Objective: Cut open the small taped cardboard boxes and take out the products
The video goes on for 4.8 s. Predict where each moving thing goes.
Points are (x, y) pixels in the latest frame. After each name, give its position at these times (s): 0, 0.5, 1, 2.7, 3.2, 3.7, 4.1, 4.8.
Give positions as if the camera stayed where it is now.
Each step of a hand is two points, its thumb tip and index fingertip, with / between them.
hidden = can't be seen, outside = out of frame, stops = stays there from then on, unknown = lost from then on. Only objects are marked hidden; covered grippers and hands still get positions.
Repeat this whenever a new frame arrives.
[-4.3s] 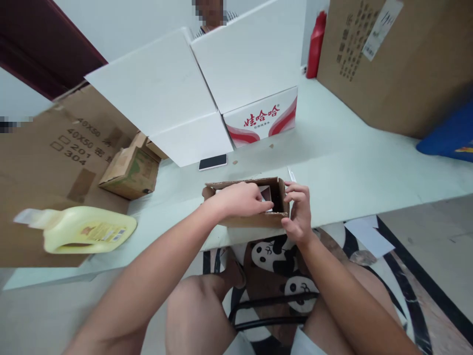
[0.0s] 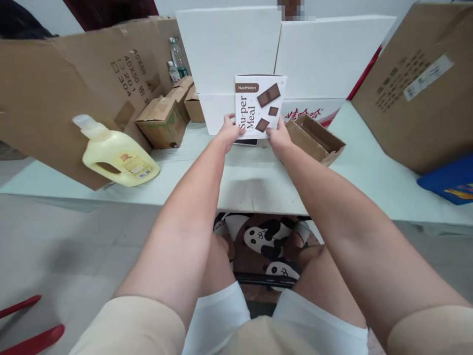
narrow brown cardboard box: (315, 140) (315, 140) (315, 140) hidden (390, 128) (360, 120) (344, 115) (344, 115)
white Super Meal product box: (259, 106) (379, 178) (311, 112) (311, 112) (311, 112) hidden hidden hidden
left hand: (242, 134)/(236, 116) (243, 175)/(240, 170) (268, 172)/(257, 178) (255, 158)/(246, 168) (257, 156)/(249, 166) (261, 157)/(253, 166) (255, 155)/(248, 165) (213, 162)/(205, 170)

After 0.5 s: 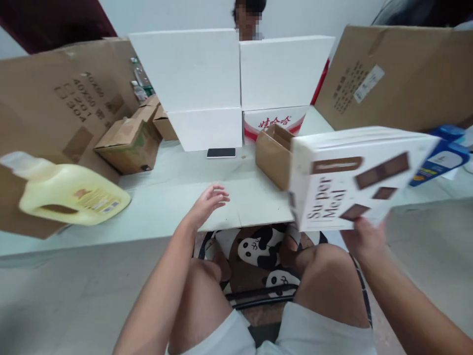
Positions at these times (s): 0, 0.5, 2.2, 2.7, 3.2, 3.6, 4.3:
narrow brown cardboard box: (275, 156) (275, 156) hidden (354, 130) (328, 124) (313, 121) (313, 121)
white Super Meal product box: (355, 179) (283, 124) (283, 124) (283, 124) hidden hidden hidden
left hand: (226, 194)/(223, 189) (252, 185)/(242, 193) (236, 173)/(230, 185) (239, 171)/(233, 182) (243, 170)/(237, 181) (237, 170)/(232, 181) (194, 182)/(186, 192)
right hand: (349, 207)/(364, 178) (348, 168)/(363, 161) unknown

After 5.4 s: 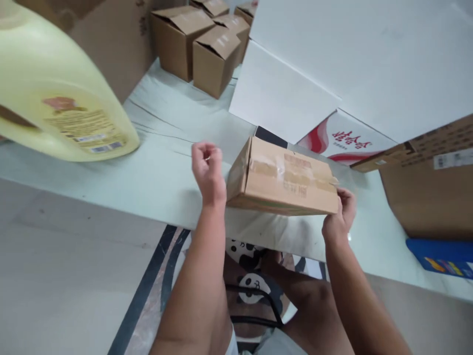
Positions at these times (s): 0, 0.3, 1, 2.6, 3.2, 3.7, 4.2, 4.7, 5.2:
white utility knife: hidden hidden (342, 218) (425, 282) (458, 280) hidden hidden hidden (356, 223)
cardboard box with green print: (282, 179) (317, 193) (318, 206) (376, 232) (367, 230) (351, 228) (407, 247) (409, 258) outside
left hand: (217, 149)/(219, 158) (303, 190)/(300, 167) (325, 199)/(316, 183) (348, 228)/(334, 210) (353, 225)/(329, 193) (338, 216)/(326, 189) (352, 203)/(331, 209) (359, 226)/(334, 228) (422, 230)/(407, 208)
right hand: (338, 192)/(335, 188) (359, 217)/(354, 200) (349, 222)/(344, 218) (391, 248)/(383, 246) (459, 265)/(440, 254) (351, 224)/(348, 217) (454, 267)/(410, 278) (437, 287)/(391, 257) (444, 289)/(407, 266)

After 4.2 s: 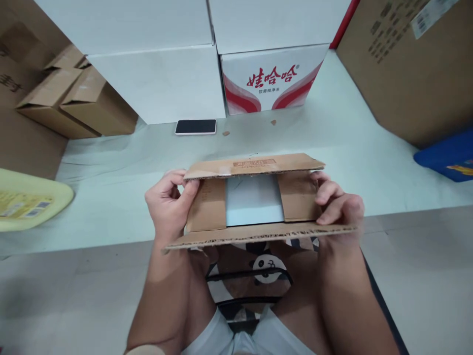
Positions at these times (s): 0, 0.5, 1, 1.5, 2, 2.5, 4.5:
cardboard box with green print: (255, 202) (255, 215) (244, 203) (236, 193) (243, 196) (244, 194) (150, 130)
pale blue product box: (253, 200) (253, 200) (253, 200) (266, 212) (255, 203) (273, 196) (249, 254)
left hand: (193, 176)/(190, 190) (182, 204)/(213, 206) (104, 208)/(122, 180) (265, 206)/(243, 210) (242, 186)/(218, 187) (254, 194)/(247, 171) unknown
right hand: (350, 197)/(321, 227) (313, 236)/(273, 215) (308, 239)/(277, 222) (302, 232)/(289, 223) (332, 253)/(307, 222) (321, 240)/(301, 216) (297, 197)/(255, 217)

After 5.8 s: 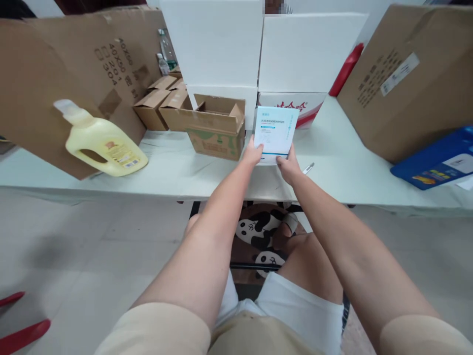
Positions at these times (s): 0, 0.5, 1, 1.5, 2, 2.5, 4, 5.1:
cardboard box with green print: (211, 128) (211, 128) (211, 128) (211, 128) (211, 128) (214, 127) (339, 102) (329, 97)
pale blue product box: (274, 133) (295, 149) (353, 141) (330, 116) (317, 107) (317, 107) hidden hidden
left hand: (260, 144)/(260, 133) (255, 162)/(255, 161) (241, 178)/(241, 170) (238, 180)/(240, 173) (242, 181)/(243, 172) (241, 180)/(242, 172) (239, 180)/(240, 173) (186, 124)/(180, 120)
right hand: (273, 156)/(283, 137) (315, 155)/(314, 152) (355, 140)/(359, 143) (335, 118)/(339, 120) (246, 106)/(254, 115) (248, 128)/(244, 123) (355, 117)/(357, 110) (252, 186)/(250, 183)

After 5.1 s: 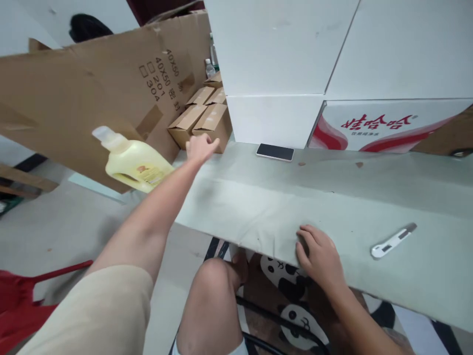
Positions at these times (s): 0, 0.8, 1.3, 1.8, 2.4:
white utility knife: (393, 241) (393, 241) (360, 230) outside outside
small plain taped cardboard box: (213, 126) (219, 163) (289, 204) (314, 221) (317, 223)
left hand: (219, 146)/(214, 140) (213, 185)/(202, 164) (268, 207)/(260, 197) (280, 224)/(276, 207) (284, 221)/(283, 209)
right hand: (297, 241)/(294, 233) (327, 235)/(323, 224) (361, 250)/(352, 237) outside outside

